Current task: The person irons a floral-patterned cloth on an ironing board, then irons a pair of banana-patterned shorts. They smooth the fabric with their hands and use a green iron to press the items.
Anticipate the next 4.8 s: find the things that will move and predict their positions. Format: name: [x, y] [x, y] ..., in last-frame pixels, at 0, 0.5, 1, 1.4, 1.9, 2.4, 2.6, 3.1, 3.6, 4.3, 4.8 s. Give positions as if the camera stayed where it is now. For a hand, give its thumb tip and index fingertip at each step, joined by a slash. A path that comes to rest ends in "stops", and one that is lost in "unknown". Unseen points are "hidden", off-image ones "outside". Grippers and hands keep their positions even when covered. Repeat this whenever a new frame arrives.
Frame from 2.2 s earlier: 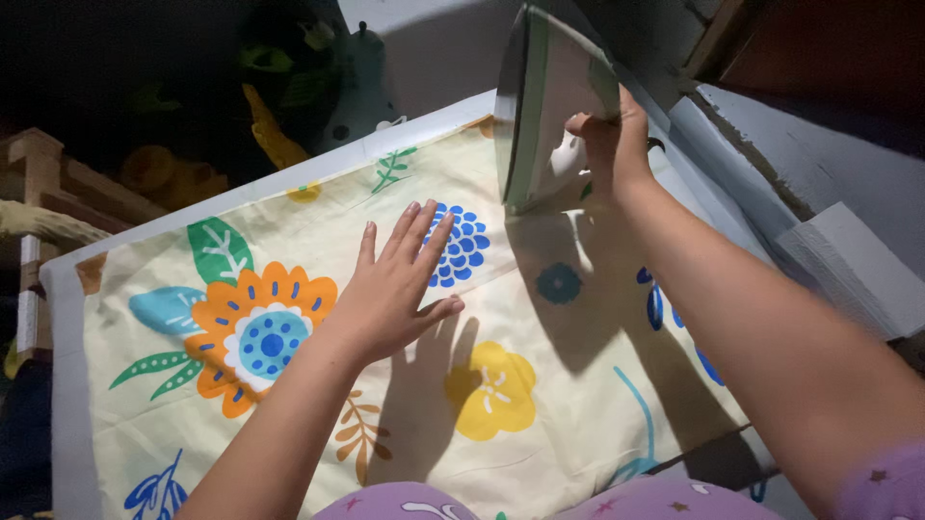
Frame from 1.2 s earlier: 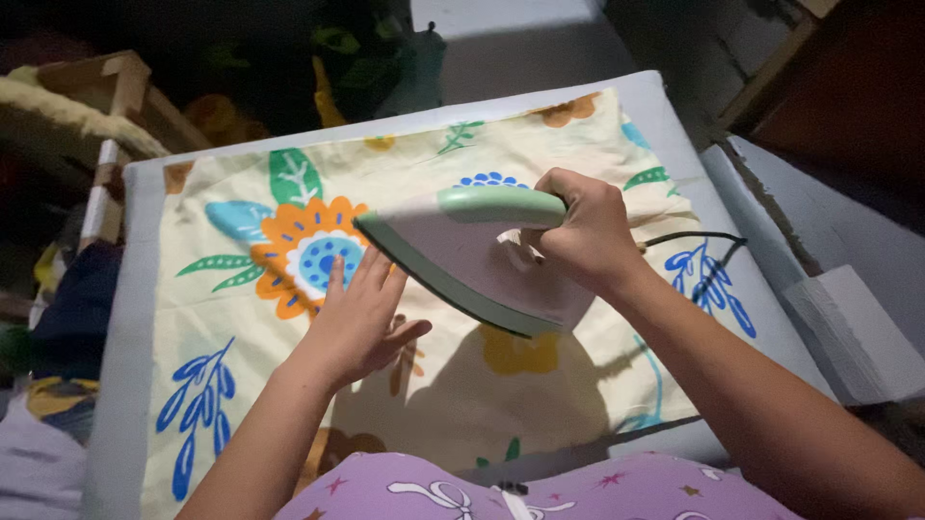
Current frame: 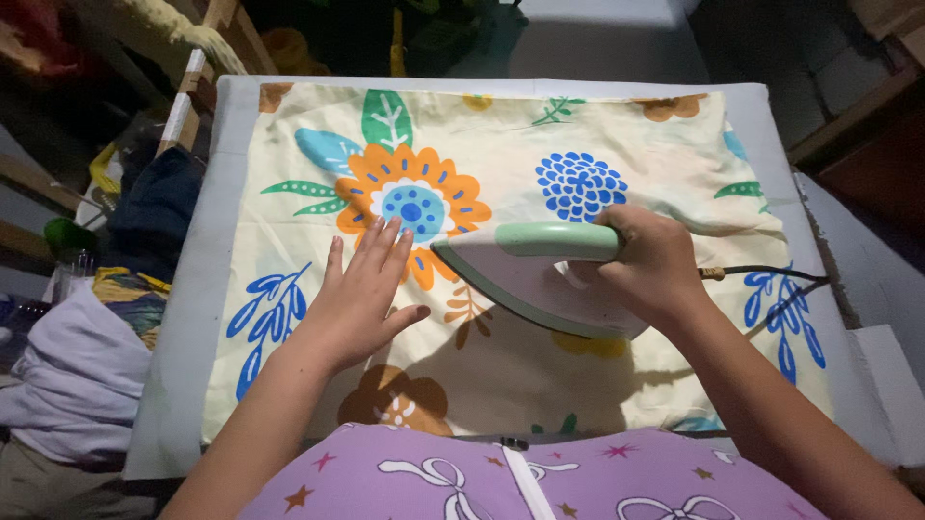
green and white iron: [549, 274] [543, 271] [541, 268] [530, 249] [655, 128] [646, 142] [658, 143] [671, 142] [689, 140] [691, 134] [584, 154]
left hand: [424, 312]/[407, 231] [414, 315]/[390, 236] [357, 303]/[321, 227] [324, 309]/[285, 237] [335, 309]/[304, 232] [422, 253]/[414, 169] [451, 243]/[450, 159] [455, 247]/[458, 165] [451, 250]/[454, 167] [443, 249]/[444, 168] [405, 272]/[394, 197]
right hand: [571, 266]/[588, 240] [572, 260]/[587, 232] [569, 261]/[583, 235] [556, 241]/[571, 225] [666, 139]/[679, 141] [669, 147]/[679, 150] [676, 159]/[689, 137] [689, 153]/[698, 146] [686, 165]/[694, 162] [684, 173]/[690, 173] [620, 158]/[629, 134]

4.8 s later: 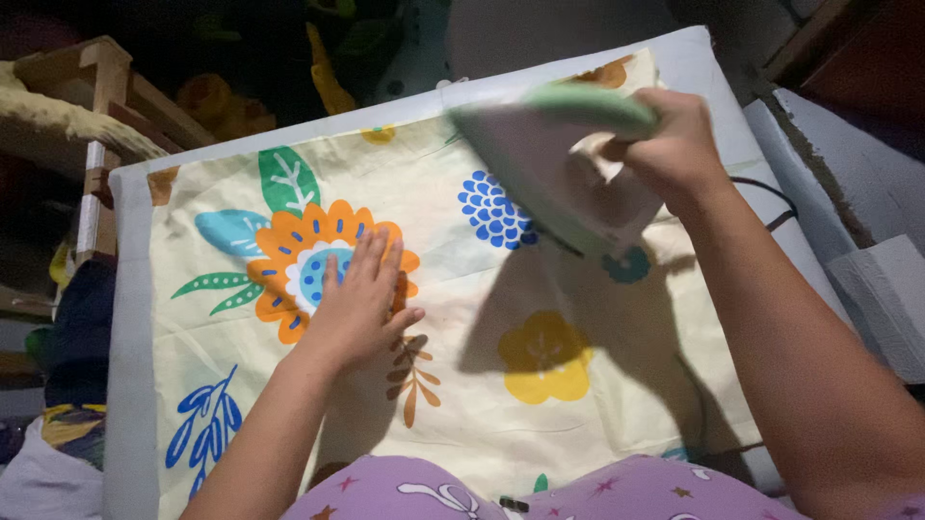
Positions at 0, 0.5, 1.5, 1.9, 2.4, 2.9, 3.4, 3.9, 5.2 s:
green and white iron: [571, 159] [502, 291] [506, 332] [417, 373] [319, 408] [381, 407] [494, 362] [448, 377] [389, 247]
left hand: [420, 313]/[393, 241] [387, 319]/[354, 266] [302, 376]/[254, 350] [237, 422]/[190, 409] [215, 430]/[206, 436] [209, 431]/[203, 440] [202, 438]/[196, 447] [267, 409]/[237, 375] [294, 395]/[239, 362]
right hand: [608, 155]/[612, 130] [507, 290]/[509, 242] [502, 345]/[480, 294] [408, 391]/[394, 343] [302, 427]/[301, 381] [373, 427]/[381, 388] [489, 373]/[478, 323] [446, 390]/[439, 349] [376, 239]/[388, 216]

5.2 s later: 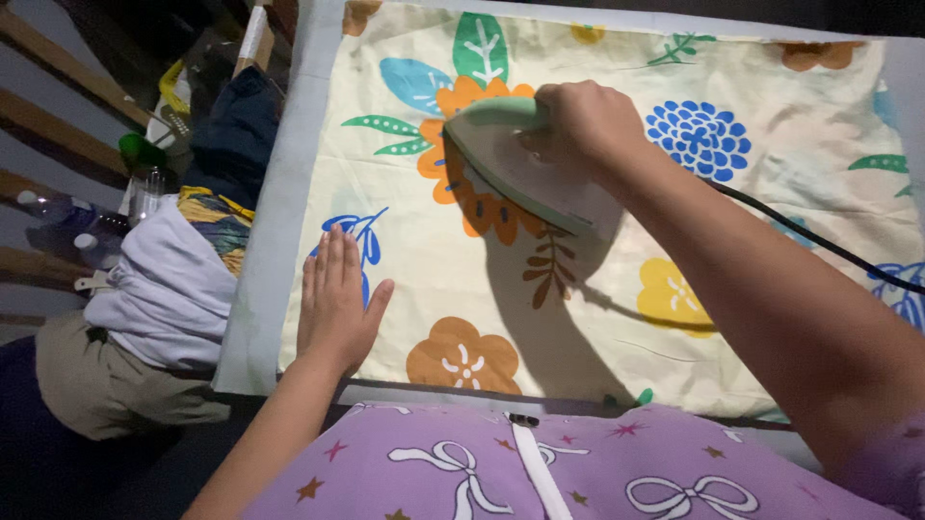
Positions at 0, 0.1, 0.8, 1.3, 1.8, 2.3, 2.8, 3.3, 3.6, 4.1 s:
green and white iron: [532, 159] [547, 167] [482, 200] [470, 166] [478, 118] [466, 78] [455, 77] [457, 73] [498, 77] [663, 83]
left hand: [390, 283]/[344, 234] [389, 282]/[340, 232] [390, 294]/[343, 242] [397, 249]/[360, 194] [395, 206]/[367, 158] [392, 201]/[363, 150] [386, 208]/[355, 157] stops
right hand: [524, 145]/[541, 123] [537, 157]/[560, 136] [466, 193]/[480, 169] [454, 159]/[470, 134] [456, 104]/[469, 76] [447, 63]/[463, 37] [437, 60]/[454, 34] [442, 58]/[455, 31] [479, 60]/[496, 34] [657, 71]/[682, 51]

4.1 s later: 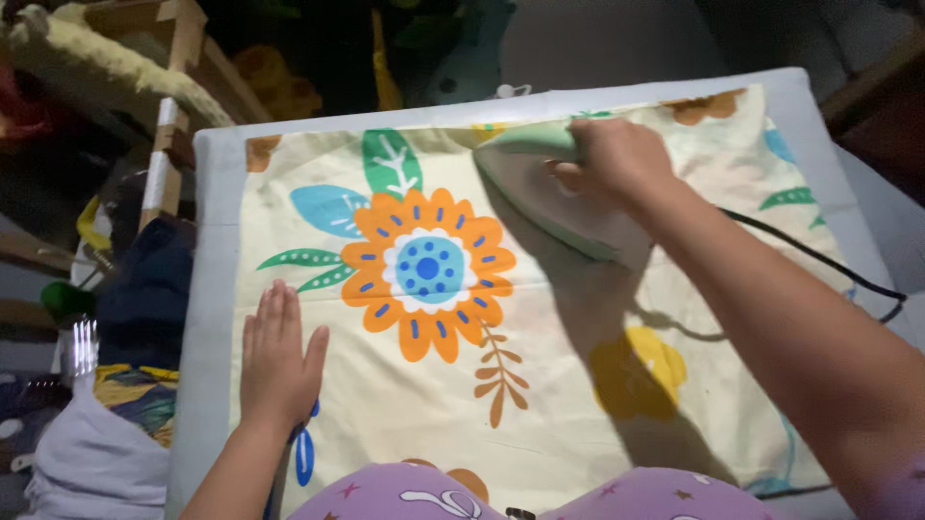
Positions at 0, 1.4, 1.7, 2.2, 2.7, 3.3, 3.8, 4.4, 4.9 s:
green and white iron: [564, 185] [537, 308] [623, 295] [760, 297] [734, 252] [697, 205] [696, 202] [742, 286] [680, 324]
left hand: [324, 332]/[287, 288] [399, 312]/[363, 266] [398, 308]/[363, 263] [469, 303]/[443, 250] [532, 323]/[518, 262] [518, 327]/[505, 266] [518, 326]/[505, 265] [520, 327]/[506, 267] [515, 335]/[495, 276]
right hand: [555, 177]/[574, 157] [529, 309]/[538, 282] [619, 294]/[639, 266] [764, 279]/[779, 261] [737, 234]/[764, 213] [698, 182]/[717, 164] [699, 183]/[714, 167] [744, 281]/[753, 261] [690, 328]/[682, 289]

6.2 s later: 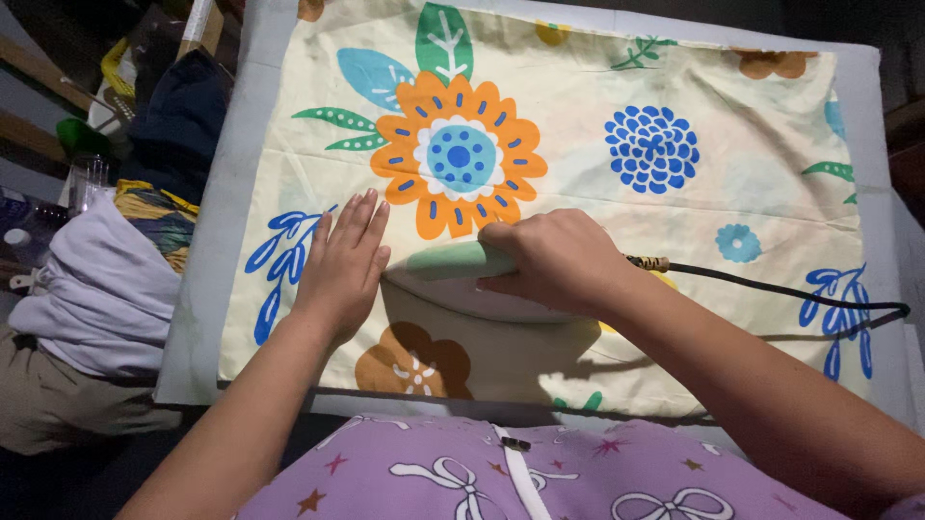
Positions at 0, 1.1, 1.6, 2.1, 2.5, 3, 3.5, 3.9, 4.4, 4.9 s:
green and white iron: [488, 279] [703, 289] [570, 260] [487, 242] [507, 232] [676, 184] [770, 159] [765, 158] [642, 137] [700, 118]
left hand: [385, 250]/[384, 204] [380, 251]/[375, 204] [376, 252]/[370, 204] [377, 257]/[372, 209] [374, 261]/[366, 210] [356, 253]/[348, 201] [353, 254]/[345, 202] [358, 247]/[340, 192] [444, 194]/[438, 141] [451, 187]/[443, 130]
right hand: [485, 291]/[508, 256] [724, 298]/[731, 260] [567, 270]/[581, 228] [487, 247]/[500, 212] [508, 237]/[523, 198] [681, 172]/[706, 160] [781, 144]/[815, 122] [774, 153]/[792, 124] [646, 132]/[654, 103] [700, 103]/[719, 83]

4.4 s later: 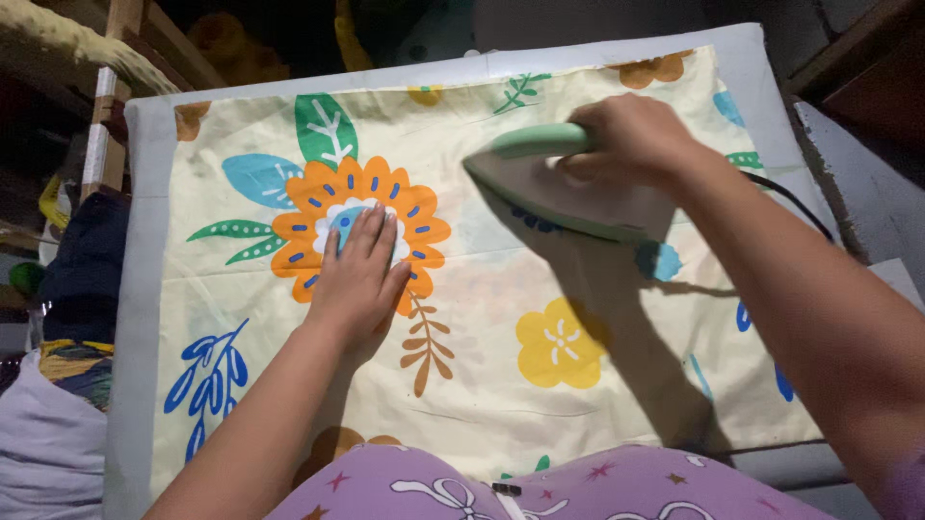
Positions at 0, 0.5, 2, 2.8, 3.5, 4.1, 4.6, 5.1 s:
green and white iron: [571, 179] [620, 150] [664, 149] [648, 129] [708, 165] [699, 164] [689, 145] [689, 145]
left hand: [404, 266]/[389, 219] [410, 257]/[393, 208] [412, 257]/[396, 209] [412, 249]/[395, 206] [404, 247]/[389, 205] [404, 248]/[385, 209] [409, 252]/[392, 208] [392, 269]/[360, 214]
right hand: [572, 175]/[574, 148] [615, 139]/[628, 118] [690, 152]/[704, 139] [666, 154]/[677, 147] [709, 193]/[707, 196] [694, 190]/[706, 176] [637, 250]/[665, 206] [513, 290]/[550, 228]

